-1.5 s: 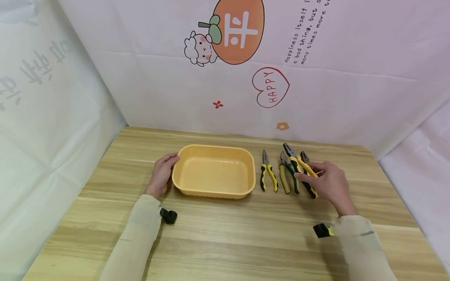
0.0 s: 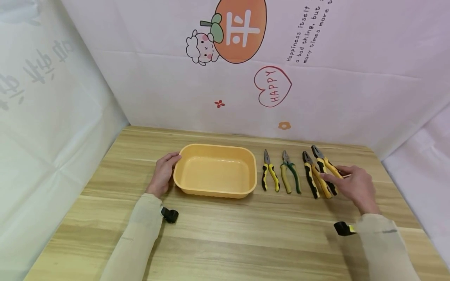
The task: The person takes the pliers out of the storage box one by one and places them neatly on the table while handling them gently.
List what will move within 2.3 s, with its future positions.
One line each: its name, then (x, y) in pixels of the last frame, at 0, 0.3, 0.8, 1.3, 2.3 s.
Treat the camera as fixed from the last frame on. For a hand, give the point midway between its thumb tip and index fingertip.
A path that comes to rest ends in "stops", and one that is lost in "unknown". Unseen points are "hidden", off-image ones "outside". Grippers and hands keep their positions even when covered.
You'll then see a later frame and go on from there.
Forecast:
yellow and black combination pliers: (323, 163) (328, 164) (333, 168) stops
right hand: (331, 171) (337, 172) (341, 176) stops

